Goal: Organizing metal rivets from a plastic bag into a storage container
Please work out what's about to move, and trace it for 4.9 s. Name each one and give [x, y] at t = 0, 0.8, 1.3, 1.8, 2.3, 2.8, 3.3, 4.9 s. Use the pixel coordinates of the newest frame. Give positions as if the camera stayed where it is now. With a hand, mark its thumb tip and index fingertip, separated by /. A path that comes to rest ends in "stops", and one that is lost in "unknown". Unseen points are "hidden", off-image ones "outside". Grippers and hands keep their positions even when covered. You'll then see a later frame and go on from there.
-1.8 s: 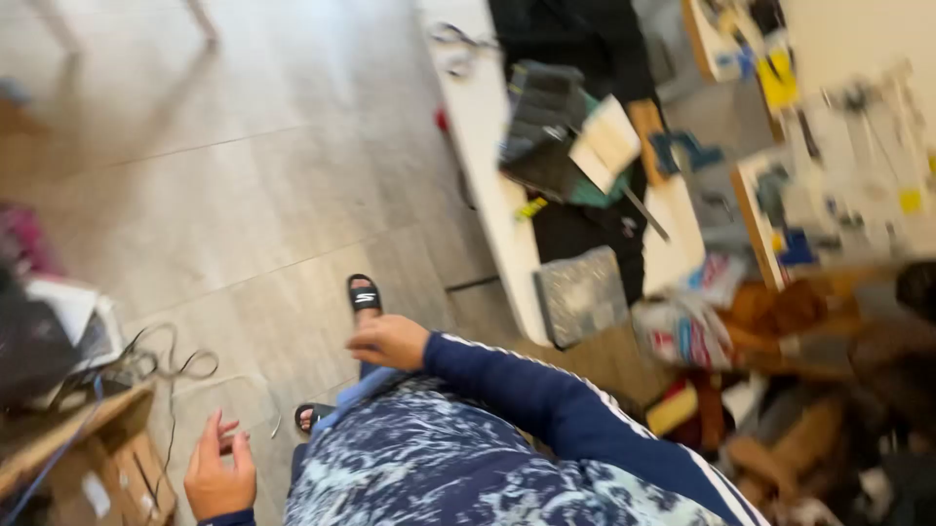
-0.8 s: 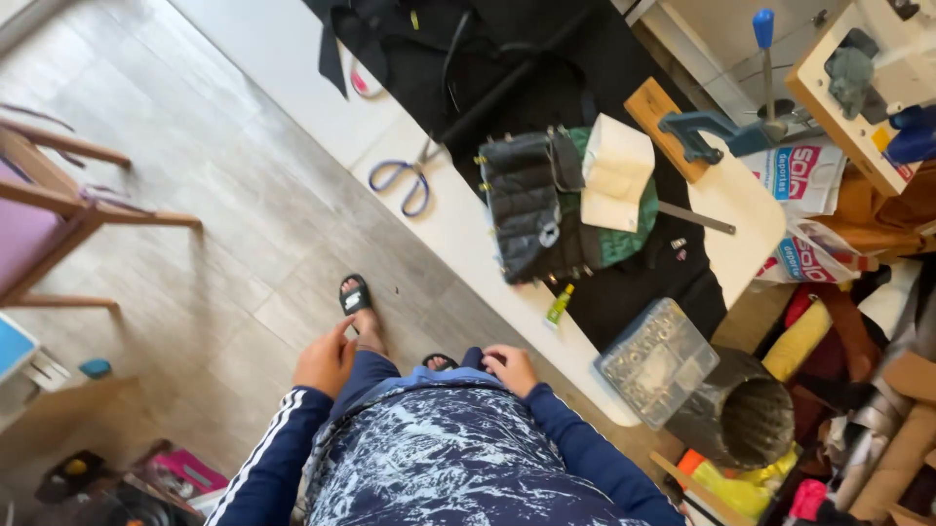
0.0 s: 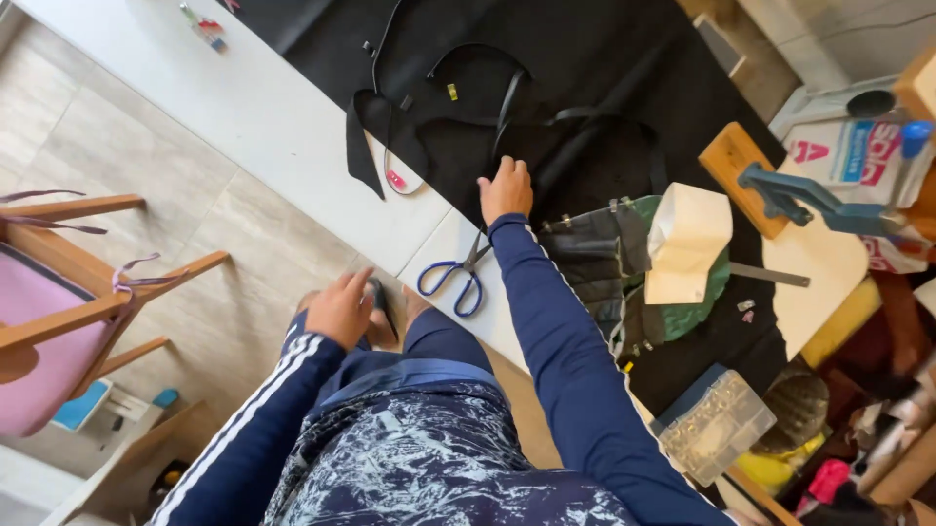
bunch of thin black leather strips: [505, 114] [498, 178] [520, 156] [530, 170] [505, 234] [509, 247] [487, 244] [539, 276]
long black leather strap: [361, 143] [361, 143] [361, 143] [361, 143] [399, 131] [416, 120] [388, 108] hidden
left hand: [371, 295]/[372, 268] [458, 100]/[458, 98] [404, 13]/outside [387, 36]/[382, 41] [413, 104]/[409, 107] [400, 100]/[406, 101] [495, 200]/[498, 203] unknown
right hand: [480, 182]/[505, 160] [512, 151]/[502, 161] [524, 134]/[503, 155] [539, 149]/[517, 162] [500, 223]/[483, 239] [533, 228]/[514, 229] [522, 213]/[508, 196] [528, 291]/[518, 304]

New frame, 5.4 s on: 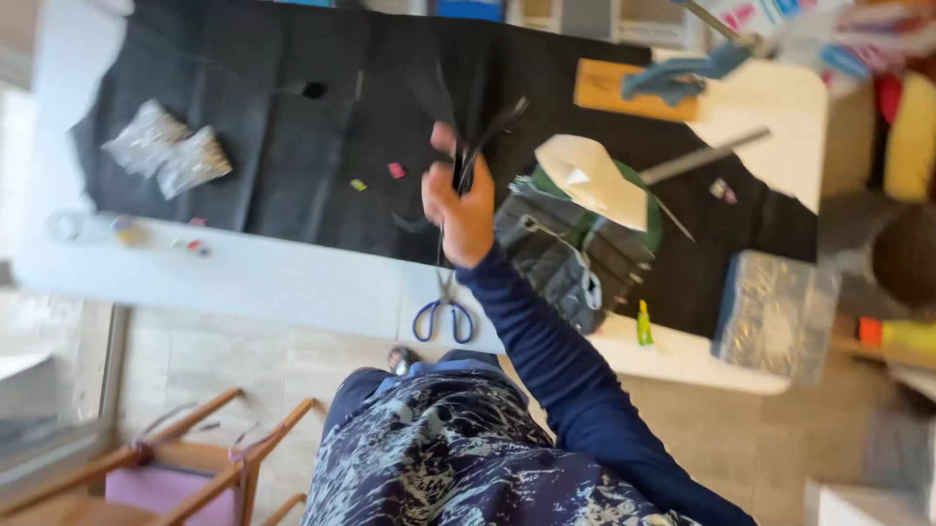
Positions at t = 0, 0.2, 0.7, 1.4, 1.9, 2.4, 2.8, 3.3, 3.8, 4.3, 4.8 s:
bunch of thin black leather strips: [464, 153] [202, 146] outside outside [468, 120] [517, 96] [486, 77] [282, 181] [87, 362] [2, 364] outside
long black leather strap: hidden hidden outside outside [336, 449] [322, 443] [307, 441] [273, 426] [77, 485] outside outside
right hand: [433, 184]/[434, 140] [176, 241]/[210, 188] outside outside [459, 133]/[460, 138] [519, 121]/[539, 117] [495, 94]/[505, 102] [277, 191]/[276, 196] [100, 384]/[99, 393] [12, 374]/[19, 380] outside

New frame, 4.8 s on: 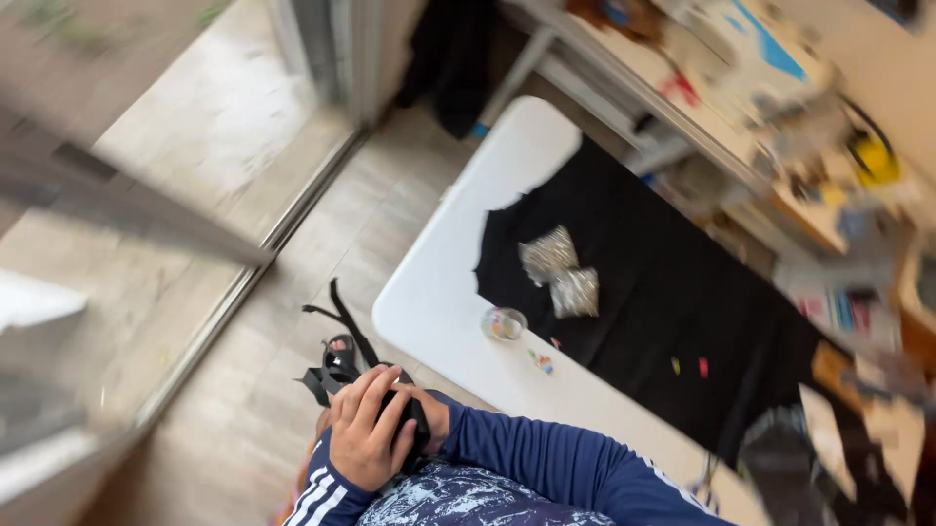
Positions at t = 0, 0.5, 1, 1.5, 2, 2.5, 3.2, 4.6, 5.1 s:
bunch of thin black leather strips: [366, 355] [532, 386] outside outside outside outside outside hidden hidden
long black leather strap: [344, 392] [497, 413] outside outside outside outside outside hidden hidden
left hand: [413, 418]/[411, 389] [507, 484]/[541, 456] outside outside outside outside outside outside outside
right hand: [381, 417]/[366, 399] [487, 406]/[483, 386] outside outside outside outside outside outside outside

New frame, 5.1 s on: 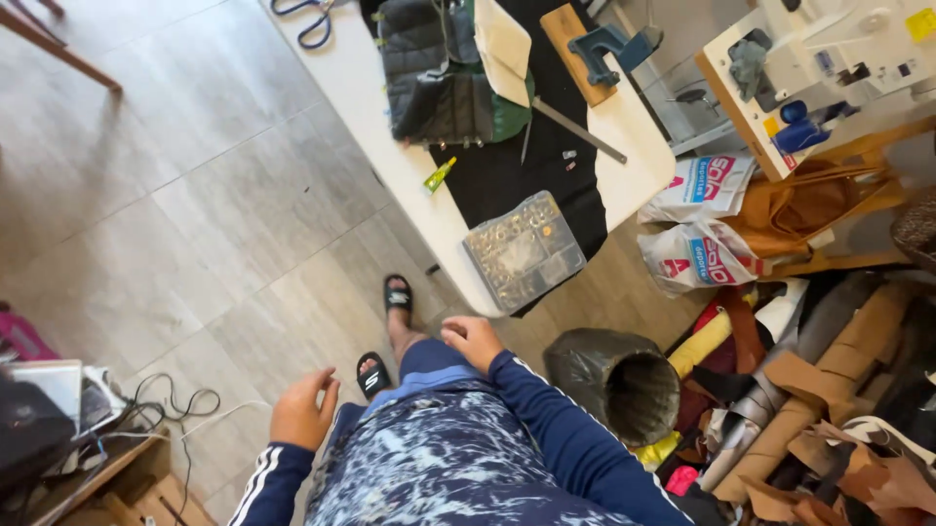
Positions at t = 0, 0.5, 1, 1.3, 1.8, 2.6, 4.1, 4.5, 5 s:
folded cream paper pattern: [502, 48] [499, 42] [508, 44] [515, 51] outside [384, 17] outside [324, 28] [328, 39]
left hand: [334, 382]/[332, 368] [247, 291]/[243, 281] [241, 185]/[241, 173] [177, 133]/[186, 123] [290, 42]/[300, 8] outside outside outside [311, 4]/outside
right hand: [443, 329]/[443, 323] [486, 65]/[515, 41] [490, 48]/[521, 35] [548, 44]/[543, 51] outside [407, 17]/[422, 15] [471, 87]/[484, 84] [392, 36]/[405, 36] [344, 0]/outside

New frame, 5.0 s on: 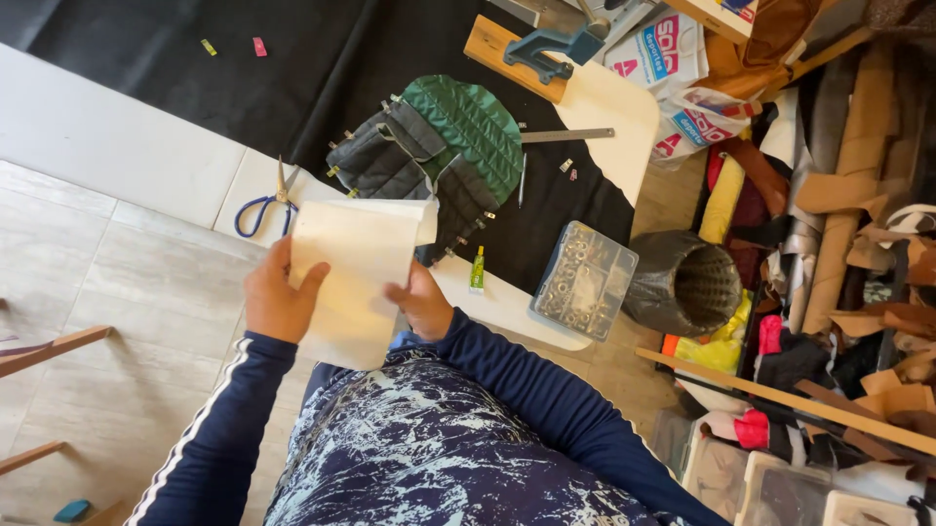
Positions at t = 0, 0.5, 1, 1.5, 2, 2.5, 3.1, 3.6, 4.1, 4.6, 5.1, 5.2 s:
folded cream paper pattern: [355, 278] [591, 156] [351, 130] [100, 80] [105, 91] stops
pink sewing clip: [259, 47] [259, 47] [259, 47] [259, 47] [259, 47] [253, 71] hidden hidden hidden outside outside hidden
yellow sewing clip: [209, 47] [209, 47] [209, 47] [209, 47] [209, 47] [209, 47] [209, 47] [209, 47] [209, 47] [209, 47] [209, 47] [36, 11]
left hand: [328, 268]/[299, 235] [347, 303]/[336, 272] [327, 350]/[309, 326] [155, 367]/[139, 345] outside outside outside outside outside outside outside outside
right hand: [380, 275]/[371, 251] [614, 172]/[628, 166] [369, 137]/[378, 119] [102, 73]/[119, 56] [235, 100]/[246, 76] [246, 51]/[248, 52] outside outside outside outside outside outside

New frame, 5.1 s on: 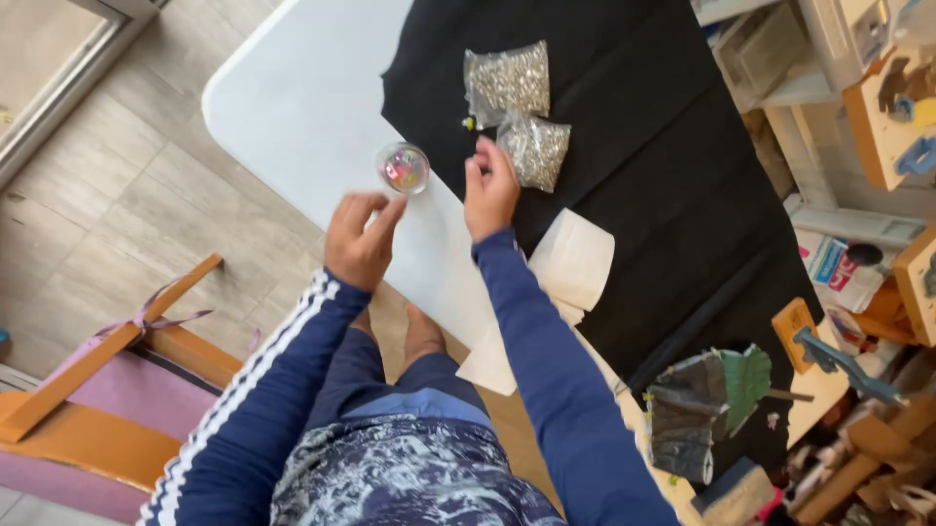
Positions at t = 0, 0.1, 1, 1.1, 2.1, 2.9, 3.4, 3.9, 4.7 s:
clear plastic bag of metal rivets: [534, 150] [534, 150] [537, 134] [545, 132] [450, 277] [465, 270] [550, 244] [556, 276] [612, 316]
clear plastic bag of metal rivets: [507, 83] [507, 83] [507, 83] [507, 83] [507, 83] [597, 198] [622, 330] [638, 329] [658, 336]
left hand: [398, 201]/[404, 194] [415, 171]/[417, 163] [442, 141]/[448, 110] [456, 121]/[468, 90] [457, 286]/[463, 281] [460, 272]/[463, 269] [582, 256]/[586, 242] [601, 292]/[609, 278] [674, 352]/[683, 328]
right hand: [470, 154]/[479, 131] [465, 139]/[469, 109] [514, 154]/[529, 153] [542, 151]/[543, 156] [484, 139]/[502, 113] [638, 216]/[632, 215] [730, 367]/[707, 361] [756, 364]/[721, 359] [772, 368]/[749, 379]

